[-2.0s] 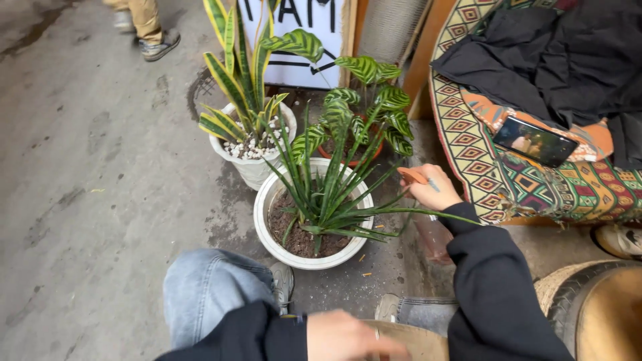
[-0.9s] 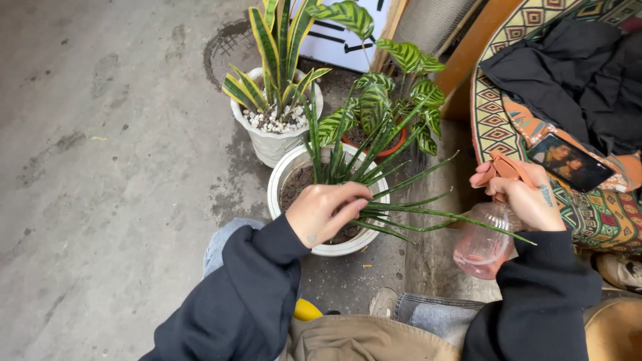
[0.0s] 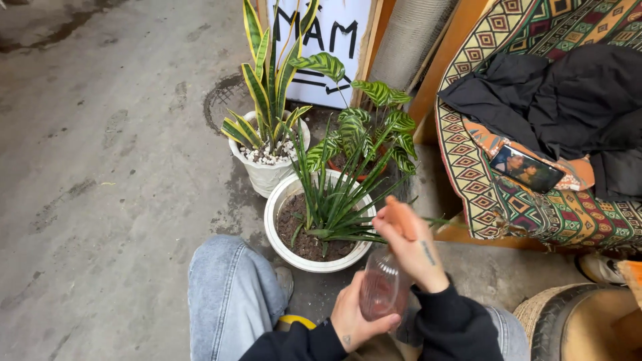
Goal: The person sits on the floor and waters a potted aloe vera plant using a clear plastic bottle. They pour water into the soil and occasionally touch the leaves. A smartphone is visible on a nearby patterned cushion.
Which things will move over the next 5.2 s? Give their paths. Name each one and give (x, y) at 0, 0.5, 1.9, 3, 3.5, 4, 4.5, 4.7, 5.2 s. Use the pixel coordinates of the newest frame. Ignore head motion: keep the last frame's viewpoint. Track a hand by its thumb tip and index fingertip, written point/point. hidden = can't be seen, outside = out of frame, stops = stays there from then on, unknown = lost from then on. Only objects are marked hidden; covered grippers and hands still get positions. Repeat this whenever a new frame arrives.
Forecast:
clear pink spray bottle with orange trigger: (386, 274) (380, 282) (380, 283) (382, 293) (380, 292) (379, 291) (379, 287) (377, 285) (372, 284)
left hand: (399, 317)/(379, 279) (392, 324)/(377, 293) (388, 323)/(377, 285) (393, 328)/(381, 295) (391, 325)/(378, 296) (391, 324)/(378, 298) (389, 321)/(375, 291) (387, 318)/(373, 288) (383, 313)/(371, 289)
right hand: (375, 222)/(377, 219) (376, 229)/(374, 237) (382, 230)/(379, 230) (376, 233)/(375, 239) (378, 233)/(375, 239) (376, 233)/(376, 243) (380, 229)/(377, 234) (372, 229)/(374, 223) (365, 234)/(367, 237)

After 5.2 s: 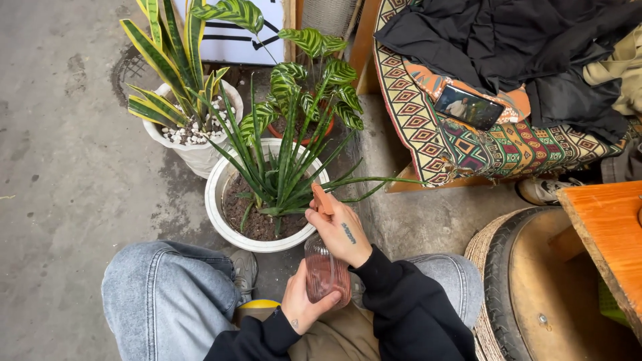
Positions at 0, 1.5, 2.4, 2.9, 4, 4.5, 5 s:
clear pink spray bottle with orange trigger: (325, 261) (325, 261) (336, 288) (334, 289) (342, 286) (346, 281) (341, 280)
left hand: (339, 288)/(327, 264) (341, 293)/(322, 270) (345, 311)/(338, 281) (346, 313)/(336, 284) (345, 304)/(344, 282) (348, 299)/(348, 280) (345, 300)/(342, 282)
right hand: (309, 211)/(313, 213) (312, 217)/(314, 216) (301, 250)/(289, 248) (297, 253)/(288, 254) (315, 244)/(326, 248) (321, 242)/(326, 254) (316, 243)/(318, 248)

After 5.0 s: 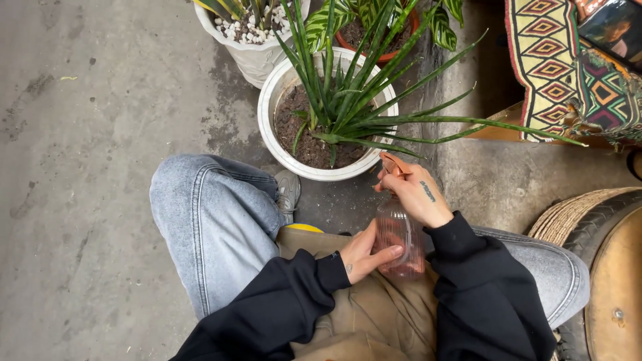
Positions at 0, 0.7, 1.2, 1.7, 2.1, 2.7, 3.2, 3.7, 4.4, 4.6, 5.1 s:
clear pink spray bottle with orange trigger: (398, 229) (394, 224) (393, 225) (393, 215) (389, 213) (389, 216) (387, 216) (393, 211) (582, 126) (523, 116) (515, 115)
left hand: (400, 251)/(396, 229) (398, 251)/(393, 221) (396, 251)/(389, 220) (393, 249)/(384, 201) (387, 245)/(382, 202) (387, 247)/(379, 205) (389, 248)/(379, 205) (403, 245)/(387, 201) (291, 76)/(292, 78) (247, 77)/(239, 77) (247, 114)/(241, 117)
right hand: (378, 185)/(377, 190) (377, 184)/(376, 180) (379, 181)/(378, 181) (399, 161)/(397, 156) (397, 154)/(397, 157) (397, 152)/(393, 162) (392, 156)/(389, 171) (395, 152)/(396, 136) (610, 72)/(599, 53) (527, 50)/(507, 48) (506, 49)/(490, 55)

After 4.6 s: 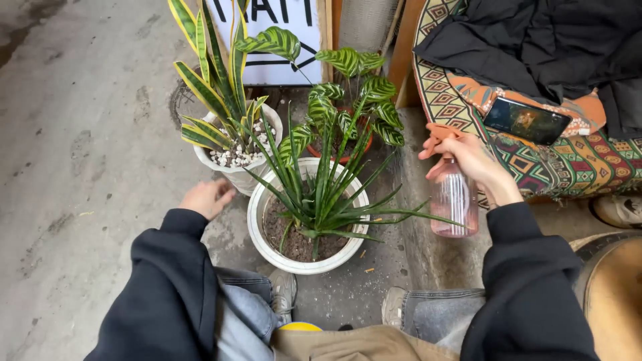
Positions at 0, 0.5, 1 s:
left hand: (235, 192)/(229, 193) (237, 222)/(232, 225) (232, 220)/(227, 225)
right hand: (435, 146)/(423, 145) (419, 149)/(411, 152) (433, 153)/(424, 155)

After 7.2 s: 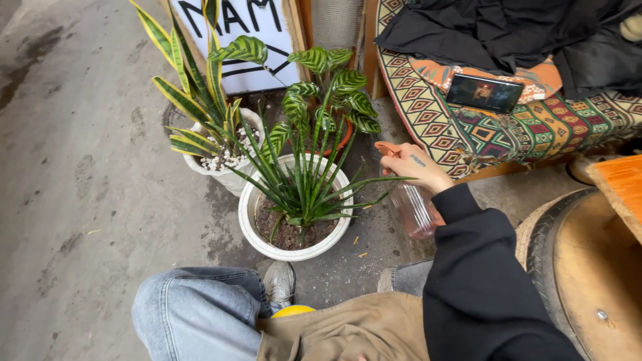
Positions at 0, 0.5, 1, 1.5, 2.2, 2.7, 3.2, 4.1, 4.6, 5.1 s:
clear pink spray bottle with orange trigger: (411, 201) (418, 200) (416, 199) (414, 201) (421, 209) (398, 206) (412, 199) (417, 196) (417, 203) (406, 216)
right hand: (384, 169)/(384, 178) (392, 171)/(396, 178) (385, 160)/(405, 168) (390, 157)/(388, 172) (399, 162)/(407, 178) (385, 167)/(385, 175) (388, 154)/(389, 170) (392, 155)/(403, 164) (385, 164)/(408, 164) (371, 188)/(382, 184)

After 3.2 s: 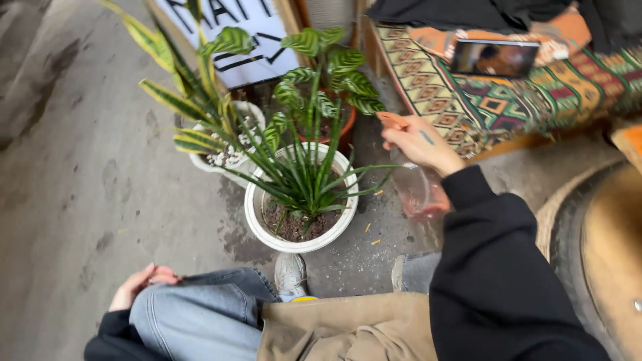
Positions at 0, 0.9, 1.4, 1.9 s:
clear pink spray bottle with orange trigger: (415, 180) (420, 177) (421, 184) (414, 198)
right hand: (385, 134)/(388, 151) (389, 135)/(401, 144) (385, 145)/(408, 143) (374, 171)/(387, 166)

